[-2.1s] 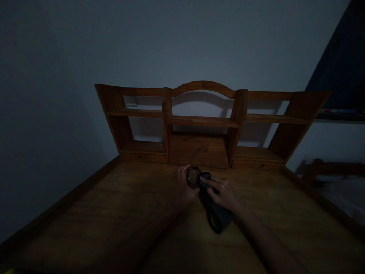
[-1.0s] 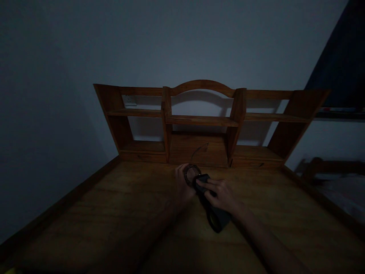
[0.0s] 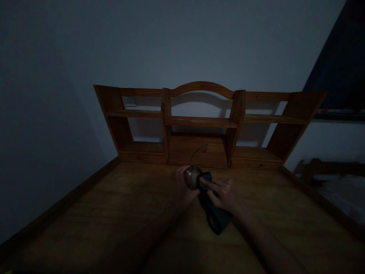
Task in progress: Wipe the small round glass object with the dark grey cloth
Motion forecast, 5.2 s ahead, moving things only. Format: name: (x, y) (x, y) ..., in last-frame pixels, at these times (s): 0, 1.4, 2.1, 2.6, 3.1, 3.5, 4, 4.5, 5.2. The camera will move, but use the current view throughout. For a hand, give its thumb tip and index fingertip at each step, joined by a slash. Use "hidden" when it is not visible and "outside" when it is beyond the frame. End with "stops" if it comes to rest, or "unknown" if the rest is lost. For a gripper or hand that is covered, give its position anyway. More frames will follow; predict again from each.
right hand: (209, 190)/(201, 179) (210, 182)/(203, 173) stops

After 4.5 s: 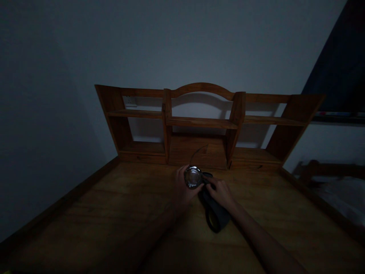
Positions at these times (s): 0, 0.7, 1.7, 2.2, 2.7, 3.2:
left hand: (201, 183)/(189, 167) (201, 183)/(189, 167) (199, 183)/(191, 168) (200, 183)/(190, 167) (199, 182)/(187, 166) (177, 168)/(189, 170)
right hand: (208, 184)/(202, 176) (209, 184)/(202, 176) (204, 190)/(197, 174) (205, 189)/(199, 172) (206, 187)/(200, 174) (211, 182)/(207, 170)

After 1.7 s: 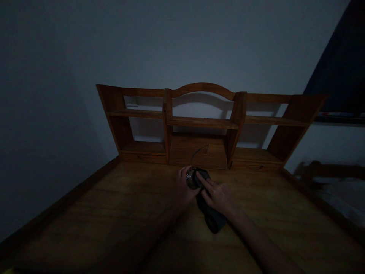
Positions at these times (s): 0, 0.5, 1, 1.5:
small round glass object: (193, 178) (193, 177) (190, 176) (187, 175)
left hand: (199, 183)/(191, 168) (200, 184)/(191, 167) (200, 182)/(187, 166) (178, 168)/(189, 170)
right hand: (204, 190)/(198, 174) (205, 189)/(199, 172) (207, 187)/(201, 174) (211, 182)/(207, 170)

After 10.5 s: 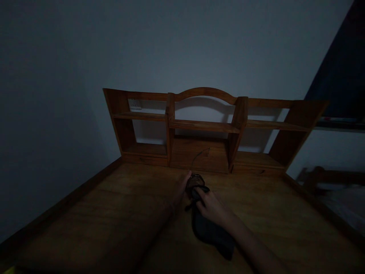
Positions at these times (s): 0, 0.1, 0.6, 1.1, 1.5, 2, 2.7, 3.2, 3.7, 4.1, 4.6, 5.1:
dark grey cloth: (209, 225) (209, 224) (208, 218) (208, 221) (207, 220) (208, 218) (209, 215) (209, 220) (210, 221) (209, 217) (209, 212) (209, 212)
left hand: (191, 171)/(199, 179) (190, 171)/(198, 180) (191, 172)/(195, 191) (192, 171)/(199, 188) (190, 171)/(196, 190) stops
right hand: (200, 202)/(195, 190) (200, 200)/(195, 189) (201, 198)/(198, 181) (201, 201)/(196, 188) (199, 202)/(194, 189) (201, 199)/(197, 186) (203, 198)/(198, 182) (201, 204)/(195, 189) (201, 207)/(193, 192) (203, 202)/(196, 186) (205, 198)/(197, 182) (204, 199)/(196, 183)

